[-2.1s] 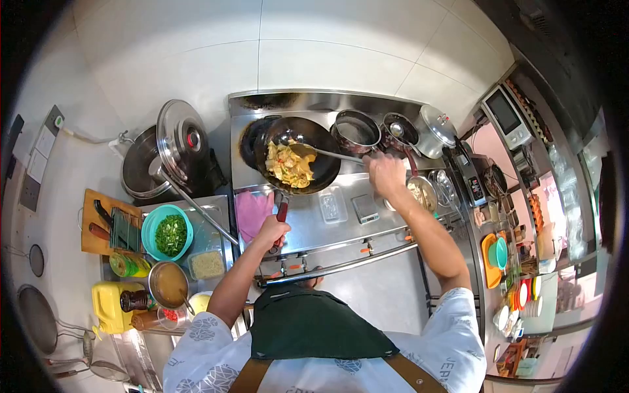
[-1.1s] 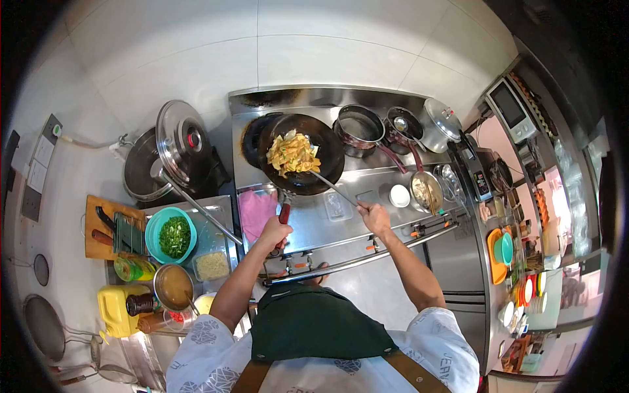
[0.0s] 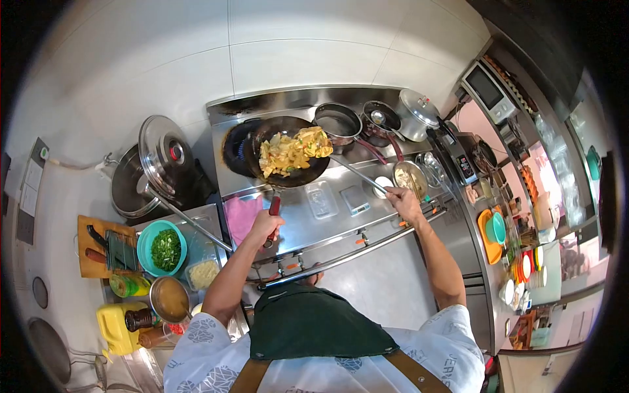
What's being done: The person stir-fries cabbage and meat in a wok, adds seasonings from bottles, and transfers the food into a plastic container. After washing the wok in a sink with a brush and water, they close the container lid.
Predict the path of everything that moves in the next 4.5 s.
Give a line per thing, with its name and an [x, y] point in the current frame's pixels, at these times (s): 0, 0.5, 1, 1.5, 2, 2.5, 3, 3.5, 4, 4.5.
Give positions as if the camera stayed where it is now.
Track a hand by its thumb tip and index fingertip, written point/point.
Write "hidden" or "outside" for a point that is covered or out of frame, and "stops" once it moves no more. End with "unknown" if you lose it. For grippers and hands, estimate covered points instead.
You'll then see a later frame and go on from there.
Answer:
black wok with red handle: [288, 151] [272, 143] [272, 142] [271, 143] [271, 142] [269, 144] stops
long metal spatula: [354, 171] [380, 198] [366, 205] [345, 185] [349, 206] [345, 162] [297, 154] [308, 155] [313, 157] [348, 187]
stir-fried cabbage and meat: [293, 152] [267, 147] [267, 147] [267, 147] [267, 147] [267, 147] [259, 144] [265, 147] [265, 148] [258, 148]
left hand: [284, 221]/[279, 223] [274, 209]/[271, 213] [273, 209]/[270, 213] [274, 208]/[271, 212] [273, 211]/[270, 214] [276, 215]/[275, 217] [275, 215]/[274, 217] [275, 215]/[273, 218] [274, 215]/[271, 217] [272, 208]/[270, 210]
right hand: [388, 195]/[387, 189] [415, 223]/[414, 217] [397, 213]/[396, 209] [363, 185]/[363, 184] [384, 231]/[384, 227] [383, 180]/[385, 179] [327, 164]/[325, 161] [342, 170]/[341, 164] [348, 176]/[348, 169] [385, 212]/[383, 206]

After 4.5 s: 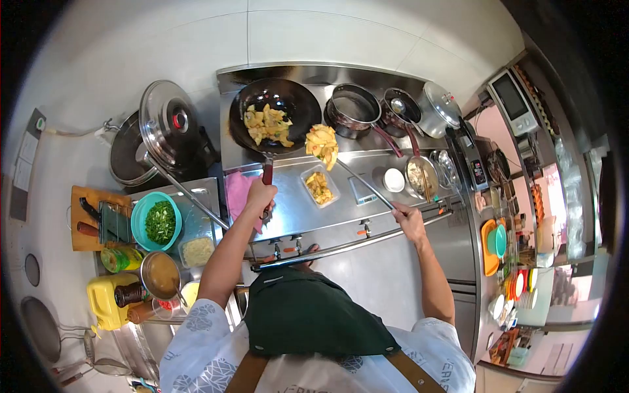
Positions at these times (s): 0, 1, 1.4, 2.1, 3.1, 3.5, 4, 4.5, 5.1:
long metal spatula: [359, 178] [358, 199] [354, 206] [350, 160] [314, 121] [304, 125] [332, 135] [370, 174] [369, 192]
stir-fried cabbage and meat: [267, 125] [267, 125] [267, 125] [267, 125] [266, 118] [264, 106] [283, 120] [326, 146] [323, 185]
right hand: [394, 211]/[393, 204] [385, 237]/[387, 230] [375, 251]/[375, 241] [389, 198]/[390, 192] [348, 126]/[345, 122] [338, 149]/[337, 141] [369, 160]/[367, 151] [409, 204]/[408, 196] [405, 206]/[401, 199]

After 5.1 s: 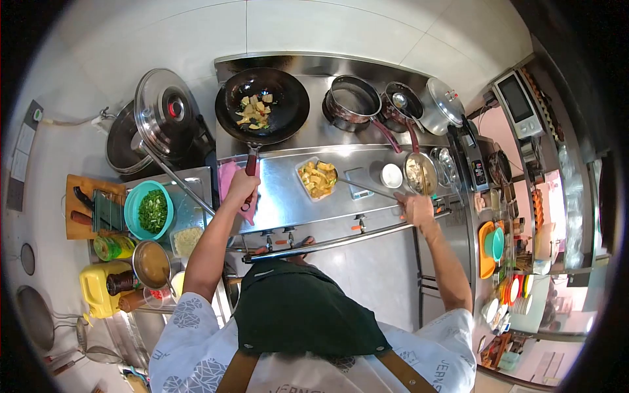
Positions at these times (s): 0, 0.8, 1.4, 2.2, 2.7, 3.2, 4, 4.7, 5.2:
long metal spatula: [364, 188] [347, 198] [347, 207] [355, 214] [354, 217] [339, 214] [345, 210] [354, 213] [328, 126]
right hand: [401, 204]/[397, 196] [377, 237]/[381, 230] [368, 256]/[369, 243] [380, 264]/[380, 249] [379, 263]/[379, 249] [361, 257]/[363, 244] [368, 256]/[369, 243] [379, 258]/[380, 245] [364, 140]/[367, 138]

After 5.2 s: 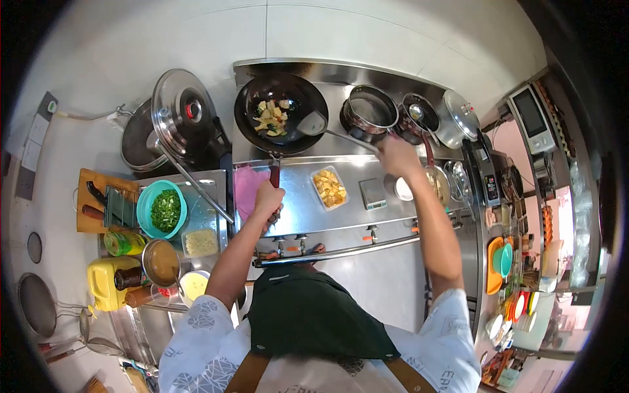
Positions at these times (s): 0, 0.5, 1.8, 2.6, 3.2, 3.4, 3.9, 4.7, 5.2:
black wok with red handle: [281, 113] [277, 113] [285, 111] [283, 120] [291, 144] [296, 159] [310, 170] [318, 172] [317, 174]
long metal spatula: [346, 138] [291, 110] [339, 117] [326, 156] [359, 169] [362, 160] [381, 178] [378, 170] [383, 171]
left hand: [280, 192]/[280, 194] [274, 192]/[273, 193] [264, 187]/[262, 188] [248, 208]/[244, 202] [298, 246]/[290, 242] [316, 258]/[308, 254] [341, 258]/[332, 258] [348, 260]/[339, 259] [349, 260]/[342, 259]
right hand: [381, 153]/[384, 151] [325, 116]/[320, 108] [376, 134]/[371, 127] [372, 181]/[361, 164] [398, 184]/[386, 171] [401, 171]/[391, 159] [413, 182]/[402, 175] [406, 162]/[395, 158] [414, 163]/[404, 159]

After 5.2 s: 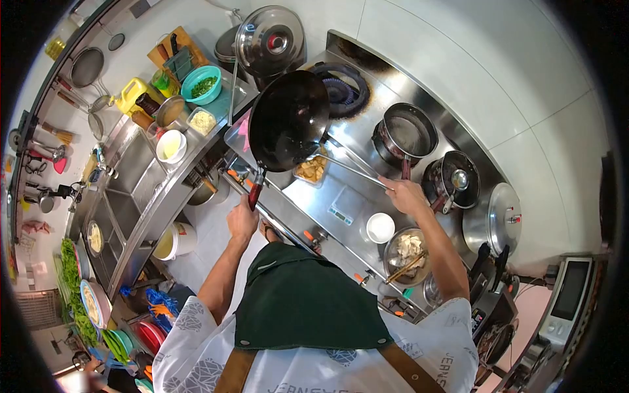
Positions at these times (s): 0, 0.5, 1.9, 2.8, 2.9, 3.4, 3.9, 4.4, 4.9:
black wok with red handle: [289, 121] [286, 119] [255, 119] [243, 119] [242, 120] [239, 121] [239, 123] [235, 124] [230, 127]
long metal spatula: [350, 169] [353, 168] [349, 167] [336, 162] [339, 166] [363, 167] [370, 168] [370, 165] [362, 176]
left hand: [253, 209]/[248, 202] [250, 206]/[244, 201] [235, 214]/[230, 209] [230, 215]/[226, 211] [230, 216]/[226, 212] [230, 218]/[225, 214] [229, 219]/[224, 215] [229, 221]/[224, 217] [227, 225]/[221, 221]
right hand: [390, 192]/[382, 178] [395, 192]/[387, 178] [391, 196]/[384, 181] [383, 191]/[373, 175] [386, 193]/[375, 178] [405, 194]/[397, 179] [415, 194]/[406, 178] [413, 189]/[401, 173] [407, 199]/[398, 182]

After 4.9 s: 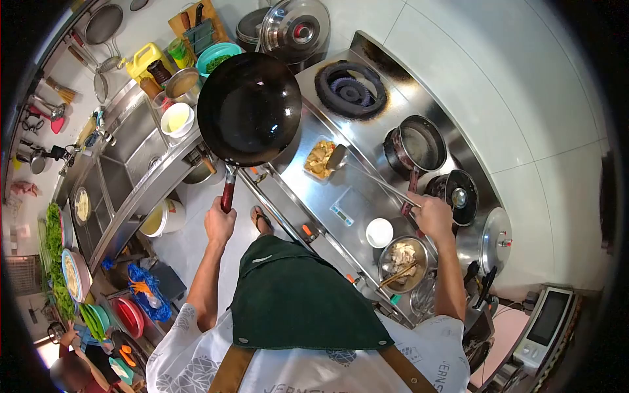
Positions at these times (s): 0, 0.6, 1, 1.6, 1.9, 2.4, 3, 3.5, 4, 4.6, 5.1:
black wok with red handle: [250, 109] [216, 120] [171, 129] [95, 173] [110, 157] [142, 144] [106, 141] [151, 151] [137, 153] [137, 151] [131, 147]
long metal spatula: [377, 181] [382, 152] [333, 183] [151, 129] [121, 145] [133, 129] [118, 153] [116, 164] [124, 143] [128, 139] [115, 148]
left hand: [231, 210]/[225, 206] [213, 224]/[208, 222] [169, 232]/[164, 230] [105, 227]/[105, 231] [117, 184]/[115, 188] [129, 187]/[128, 193] [102, 131]/[105, 126] [142, 198]/[143, 198] [128, 200]/[130, 200] [128, 198]/[128, 199] [129, 145]/[134, 145]
right hand: [416, 210]/[411, 193] [391, 226]/[396, 213] [335, 236]/[331, 233] [166, 188]/[168, 187] [137, 168]/[140, 164] [137, 155]/[142, 156] [122, 163]/[125, 166] [119, 166]/[119, 168] [128, 146]/[128, 146] [136, 149]/[137, 151] [113, 152]/[116, 155]

